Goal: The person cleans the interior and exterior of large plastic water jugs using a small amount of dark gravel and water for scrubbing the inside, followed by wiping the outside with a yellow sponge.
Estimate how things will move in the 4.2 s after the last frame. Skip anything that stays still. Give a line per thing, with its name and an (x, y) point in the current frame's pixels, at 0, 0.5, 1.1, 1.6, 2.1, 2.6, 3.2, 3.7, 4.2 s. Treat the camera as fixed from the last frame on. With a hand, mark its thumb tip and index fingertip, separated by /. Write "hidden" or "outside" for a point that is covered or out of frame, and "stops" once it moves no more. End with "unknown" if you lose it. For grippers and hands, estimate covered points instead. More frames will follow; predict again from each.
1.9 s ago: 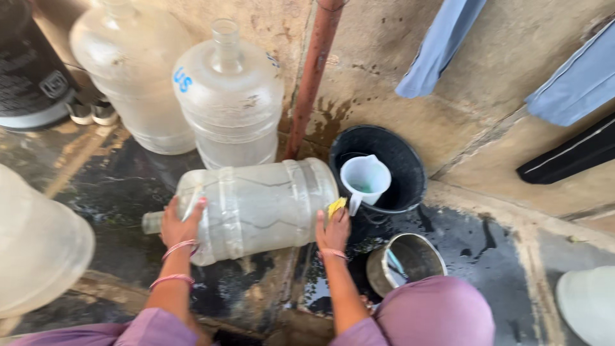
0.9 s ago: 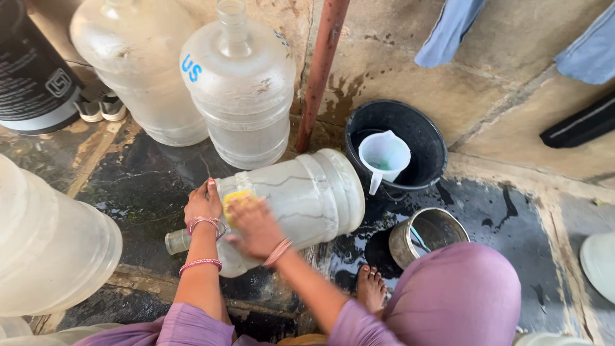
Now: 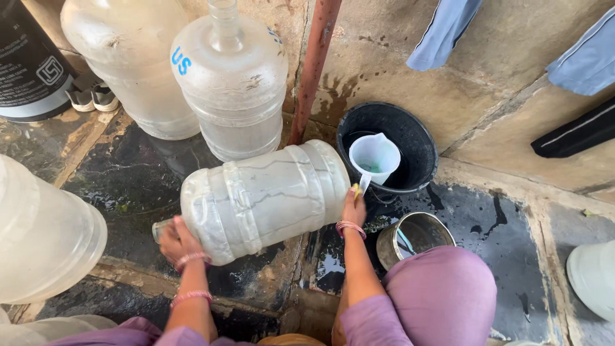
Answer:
yellow sponge: (357, 191) (322, 171) (295, 183) (306, 174) (218, 203) (245, 171) (281, 194) (352, 198) (311, 168)
left hand: (183, 216)/(180, 218) (200, 194)/(172, 192) (191, 190)/(179, 188) (190, 189)/(177, 186) (189, 192)/(179, 187) (190, 192)/(182, 186) (191, 186)/(185, 181) (184, 216)/(180, 206) (202, 193)/(181, 186)
right hand: (350, 189)/(354, 187) (301, 182)/(321, 168) (298, 183)/(298, 172) (294, 191)/(294, 177) (221, 226)/(219, 200) (238, 192)/(244, 175) (260, 227)/(276, 200) (344, 190)/(349, 185) (281, 189)/(297, 169)

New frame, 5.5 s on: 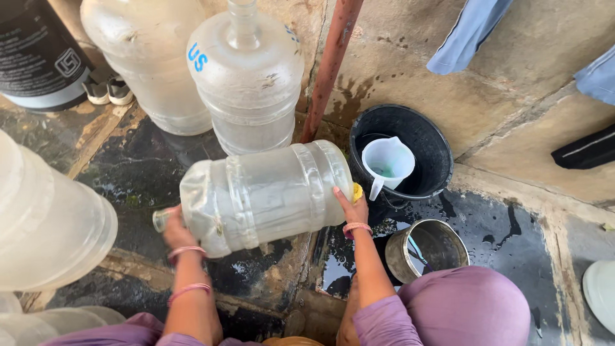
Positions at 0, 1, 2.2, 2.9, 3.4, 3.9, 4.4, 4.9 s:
large clear plastic water jug: (264, 197) (269, 208) (267, 215) (272, 215) (273, 216) (271, 214) (271, 210) (267, 210)
yellow sponge: (357, 192) (345, 171) (352, 179) (333, 183) (260, 170) (324, 189) (308, 205) (360, 192)
left hand: (175, 205)/(175, 201) (221, 183)/(190, 183) (214, 191)/(185, 185) (216, 186)/(191, 184) (215, 188)/(191, 185) (215, 181)/(195, 176) (207, 185)/(190, 174) (204, 200)/(182, 201)
right hand: (335, 190)/(347, 188) (322, 182)/(346, 164) (324, 183)/(350, 176) (319, 194)/(334, 178) (243, 177)/(247, 171) (310, 207)/(318, 183) (301, 225)/(311, 205) (354, 188)/(355, 199)

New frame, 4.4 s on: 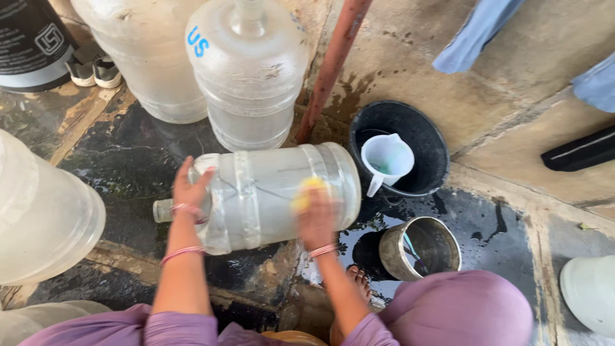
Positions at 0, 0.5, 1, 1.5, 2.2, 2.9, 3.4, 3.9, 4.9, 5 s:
yellow sponge: (307, 194) (357, 183) (226, 201) (240, 181) (227, 175) (358, 196) (331, 166) (274, 189) (240, 182) (235, 162)
left hand: (205, 170)/(188, 157) (203, 185)/(178, 185) (213, 172)/(185, 172) (212, 174)/(188, 172) (194, 175)/(186, 172) (181, 196)/(188, 200) (204, 179)/(171, 180) (205, 172)/(177, 170) stops
right hand: (299, 214)/(311, 194) (352, 179)/(352, 190) (233, 230)/(226, 204) (238, 203)/(243, 179) (237, 177)/(240, 158) (354, 201)/(367, 190) (329, 174)/(345, 158) (282, 201)/(288, 178) (251, 194)/(239, 175) (245, 177)/(236, 161)

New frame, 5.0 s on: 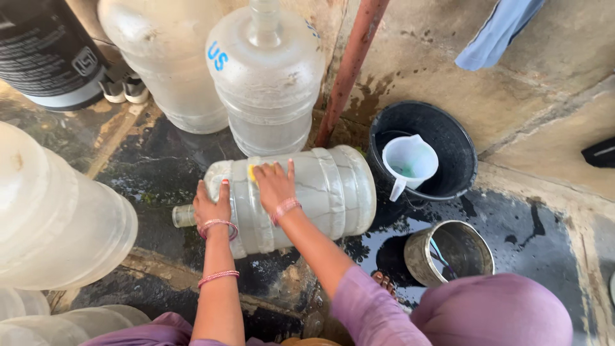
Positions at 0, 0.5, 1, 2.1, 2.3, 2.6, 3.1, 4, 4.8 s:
large clear plastic water jug: (286, 200) (287, 203) (268, 209) (251, 193) (255, 200) (272, 213) (279, 216) (318, 221) (324, 207)
yellow sponge: (255, 172) (332, 191) (363, 205) (338, 215) (358, 180) (333, 191) (359, 201) (329, 175) (330, 262)
left hand: (227, 183)/(199, 182) (227, 184)/(201, 180) (234, 185)/(208, 182) (296, 175)/(288, 159) (303, 178)/(292, 161) (248, 166)/(246, 167) (161, 193)/(169, 202) (315, 204)/(296, 170) (321, 190)/(295, 167)
right hand: (265, 186)/(255, 171) (327, 211)/(339, 190) (366, 202)/(361, 208) (331, 214)/(326, 211) (348, 192)/(346, 185) (319, 203)/(335, 179) (356, 215)/(359, 195) (296, 242)/(288, 152) (265, 279)/(275, 230)

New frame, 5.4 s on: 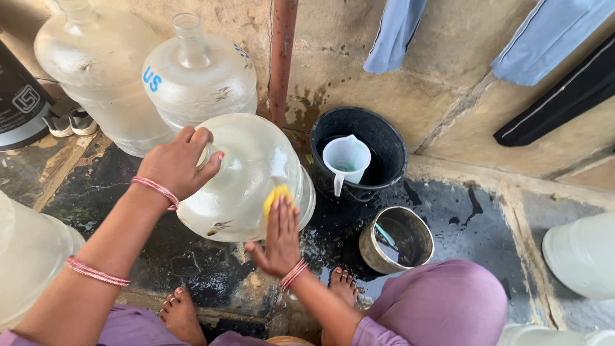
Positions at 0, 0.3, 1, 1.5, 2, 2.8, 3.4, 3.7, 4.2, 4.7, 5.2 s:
large clear plastic water jug: (245, 179) (248, 175) (273, 181) (298, 182) (330, 185) (331, 191) (314, 196) (305, 197) (283, 198) (279, 197) (283, 191)
yellow sponge: (277, 199) (289, 188) (318, 229) (306, 265) stops
handful of dark gravel: hidden hidden hidden hidden hidden (400, 228) (412, 228) (395, 181) (371, 176) (364, 165) (389, 139)
left hand: (224, 154)/(207, 141) (230, 152)/(214, 139) (259, 168)/(233, 138) (309, 185)/(299, 153) (351, 207)/(352, 175) (365, 209)/(364, 177) (357, 202)/(353, 172) (358, 204)/(352, 175) (350, 205)/(349, 171) (350, 202)/(347, 166) (353, 188)/(346, 168)
right hand: (251, 240)/(281, 199) (259, 227)/(286, 192) (333, 229)/(333, 223) (374, 241)/(379, 231) (360, 229)/(364, 229) (412, 223)/(408, 219) (426, 220)/(424, 215) (415, 170)/(412, 165) (396, 162)/(383, 153) (391, 150)/(365, 148) (417, 128)/(407, 122)

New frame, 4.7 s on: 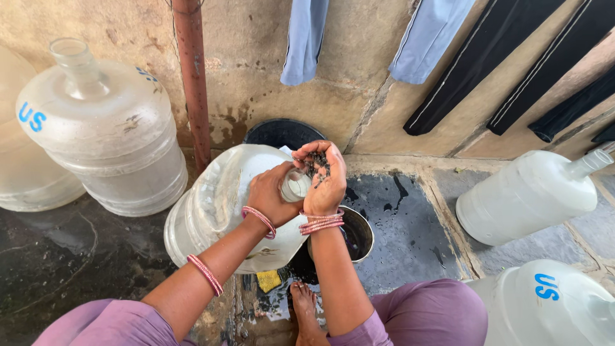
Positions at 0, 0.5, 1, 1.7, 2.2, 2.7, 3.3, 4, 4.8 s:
large clear plastic water jug: (240, 210) (244, 203) (263, 189) (275, 181) (271, 185) (267, 187) (264, 189) (243, 200) (231, 199)
handful of dark gravel: (316, 164) (330, 139) hidden hidden hidden hidden hidden hidden hidden
handful of dark gravel: hidden hidden hidden hidden (334, 229) (354, 219) (346, 232) (302, 158) (304, 151)
left hand: (308, 200)/(299, 168) (309, 187)/(299, 171) (302, 177)/(294, 165) (298, 173)/(294, 161) (298, 172)/(292, 161) (299, 173)/(291, 160) (305, 185)/(288, 162) (297, 189)/(283, 165) (291, 191)/(281, 158)
right hand: (336, 148)/(314, 149) (352, 127)/(343, 123) (334, 217)/(335, 223) (319, 244)/(325, 240) (337, 219)/(332, 221) (360, 212)/(356, 208) (351, 222)/(351, 218) (320, 136)/(309, 139) (322, 129)/(312, 137)

